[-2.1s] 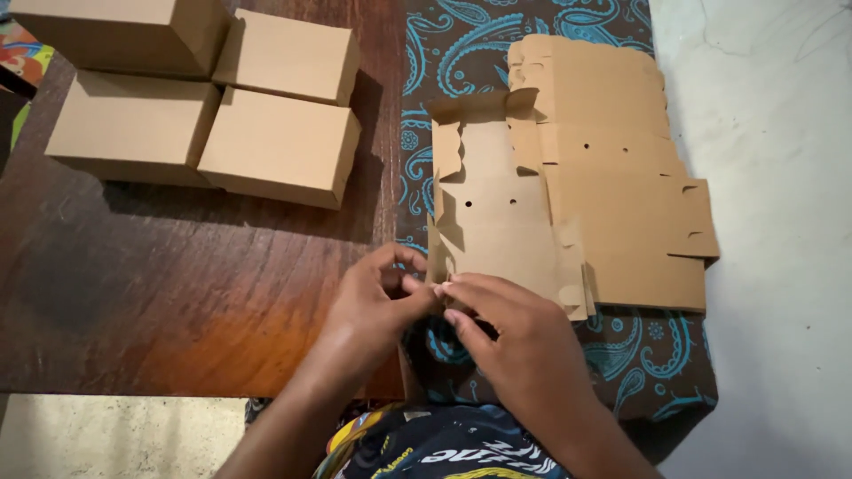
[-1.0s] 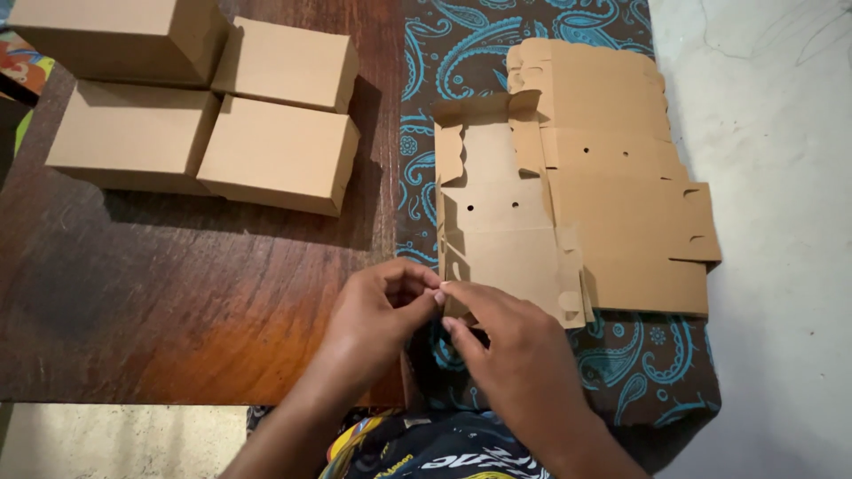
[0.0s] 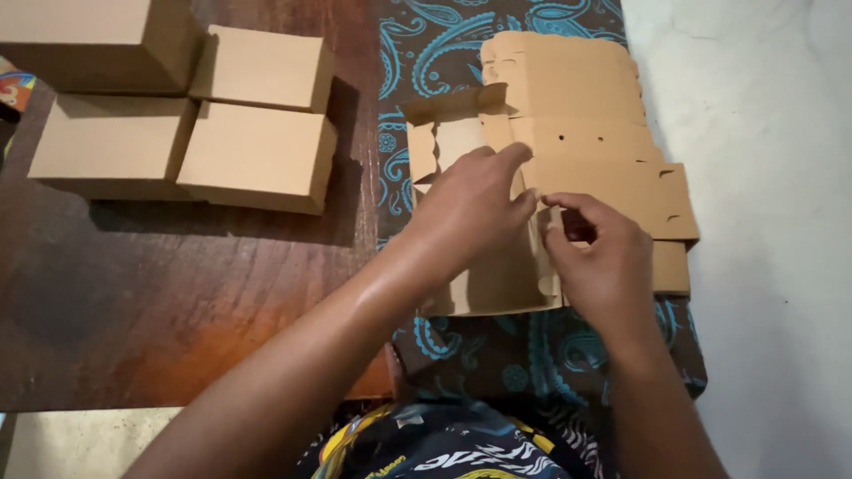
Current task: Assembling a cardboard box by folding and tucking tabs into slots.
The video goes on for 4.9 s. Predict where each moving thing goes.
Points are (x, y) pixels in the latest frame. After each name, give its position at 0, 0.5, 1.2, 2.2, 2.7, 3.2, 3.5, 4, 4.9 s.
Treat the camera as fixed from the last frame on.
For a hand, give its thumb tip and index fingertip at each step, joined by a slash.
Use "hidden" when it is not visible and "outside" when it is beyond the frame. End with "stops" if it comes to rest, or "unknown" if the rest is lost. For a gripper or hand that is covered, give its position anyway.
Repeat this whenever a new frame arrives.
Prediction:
brown cardboard box: (482, 220) (480, 223) (461, 225) (470, 227) (472, 228) (474, 231) (473, 227) (484, 245) (492, 262)
left hand: (529, 195)/(525, 159) (504, 180)/(510, 166) (543, 248)/(541, 228) (544, 263)/(543, 232) (544, 266)/(546, 232) (549, 270)/(549, 227) (550, 278)/(550, 233) (429, 257)/(413, 215) (432, 274)/(436, 261)
right hand: (553, 228)/(547, 200) (539, 231)/(537, 207) (545, 232)/(543, 205) (547, 229)/(556, 210) (551, 236)/(557, 215) (560, 232)/(557, 222) (540, 247)/(551, 214) (562, 248)/(555, 230) (431, 273)/(435, 263)

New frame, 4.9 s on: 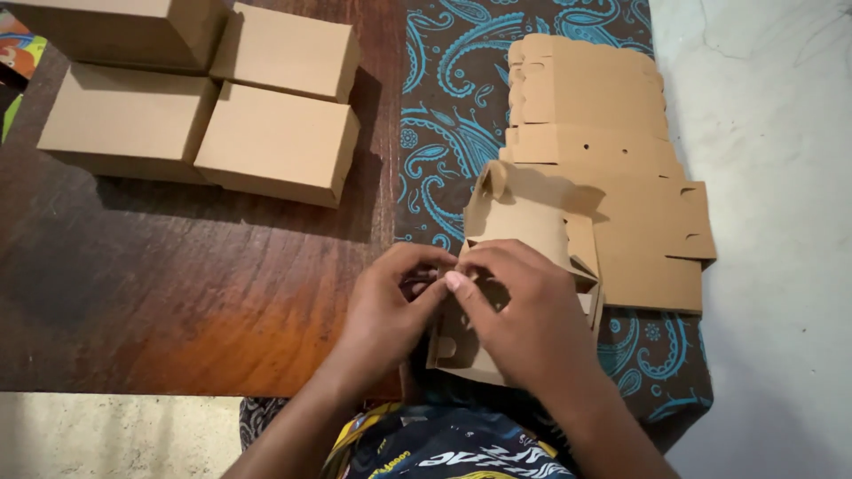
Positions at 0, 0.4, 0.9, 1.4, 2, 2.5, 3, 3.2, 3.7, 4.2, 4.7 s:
brown cardboard box: (516, 270) (504, 270) (510, 268) (515, 265) (508, 266) (511, 266) (527, 260) (539, 262) (537, 254) (545, 255) (539, 245)
left hand: (452, 277)/(457, 264) (431, 262)/(425, 249) (432, 263)/(439, 241) (448, 263)/(446, 255) (443, 267)/(429, 263) (430, 277)/(440, 268) (527, 219)/(535, 147) (599, 200)/(614, 130) (619, 211)/(606, 170) (622, 220)/(614, 169) (606, 205)/(586, 176)
right hand: (456, 277)/(459, 266) (461, 290)/(459, 260) (458, 288)/(448, 262) (457, 288)/(455, 251) (517, 277)/(516, 249) (576, 187)/(605, 149) (597, 204)/(601, 145) (615, 202)/(610, 161) (579, 244)/(636, 184) (613, 221)/(668, 174) (631, 266)/(666, 221)

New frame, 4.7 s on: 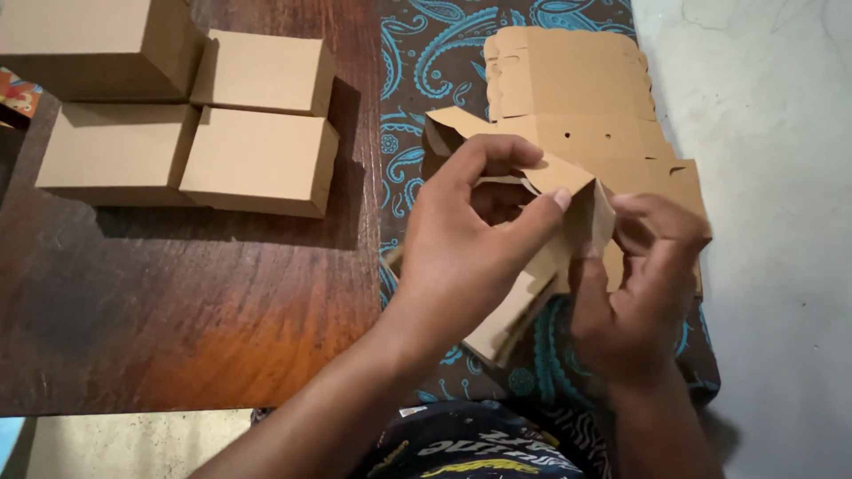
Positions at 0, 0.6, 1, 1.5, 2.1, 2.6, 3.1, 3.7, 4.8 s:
brown cardboard box: (503, 239) (495, 229) (485, 225) (482, 226) (528, 235) (517, 251) (507, 257) (505, 263) (502, 265)
left hand: (558, 195)/(540, 167) (570, 202)/(567, 161) (572, 211)/(576, 190) (569, 221)/(579, 209) (505, 207)/(500, 149) (436, 208)/(443, 174) (453, 217)/(455, 208) (468, 223)/(470, 211) (468, 227)/(473, 220)
right hand: (599, 253)/(627, 205) (596, 211)/(611, 194) (596, 210)/(620, 195) (593, 208)/(619, 203) (621, 210)/(653, 174) (653, 228)/(645, 168) (533, 237)/(518, 214) (488, 238)/(497, 224) (485, 239)/(501, 219)

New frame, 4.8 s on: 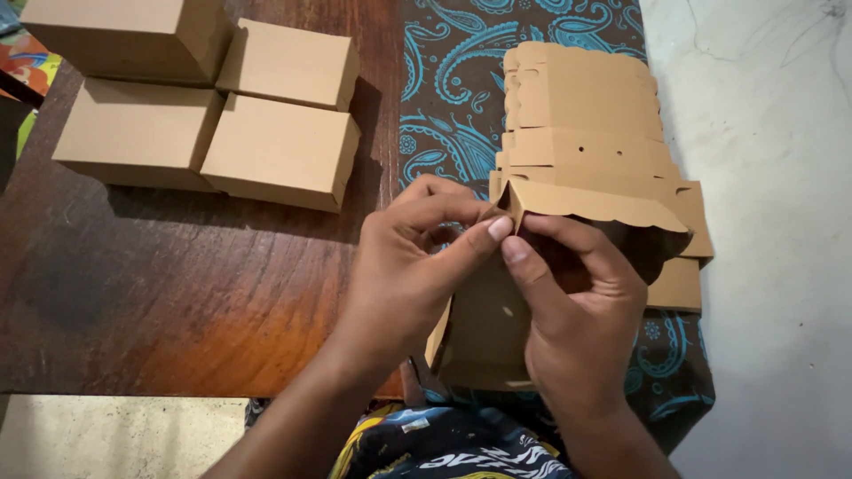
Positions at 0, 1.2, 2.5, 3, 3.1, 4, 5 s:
brown cardboard box: (530, 266) (524, 275) (517, 257) (503, 278) stops
left hand: (502, 227)/(504, 221) (448, 224)/(438, 237) (423, 273)/(447, 198) (424, 321)/(451, 253) (422, 313)/(449, 256) (422, 312)/(453, 265) (418, 306)/(443, 268)
right hand: (512, 241)/(529, 222) (645, 243)/(725, 207) (590, 295)/(579, 235) (561, 349)/(557, 289) (563, 351)/(557, 296) (567, 356)/(567, 310) (552, 341)/(565, 320)

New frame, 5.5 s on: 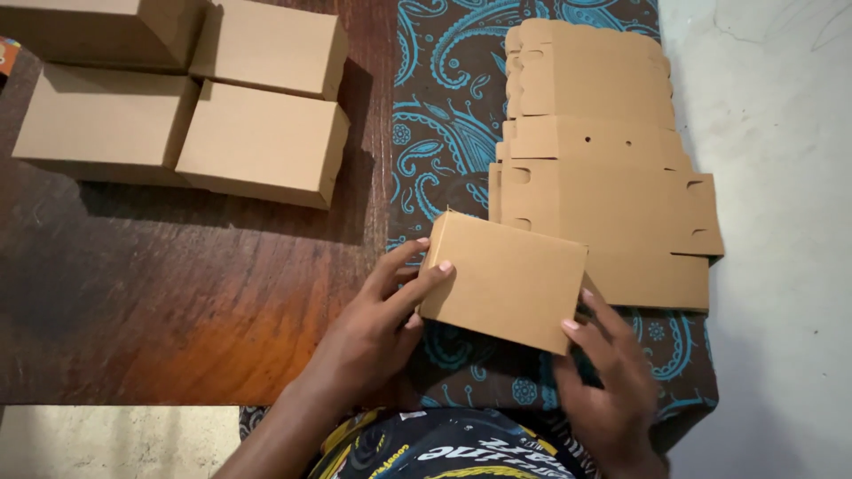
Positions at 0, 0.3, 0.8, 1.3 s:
brown cardboard box: (505, 283) (504, 277) (510, 278) (484, 295)
left hand: (407, 313)/(445, 271) (457, 313)/(450, 276) (469, 284)/(476, 230) (434, 329)/(461, 284)
right hand: (553, 344)/(571, 323) (560, 343)/(567, 317) (502, 349)/(537, 253) (502, 347)/(526, 254)

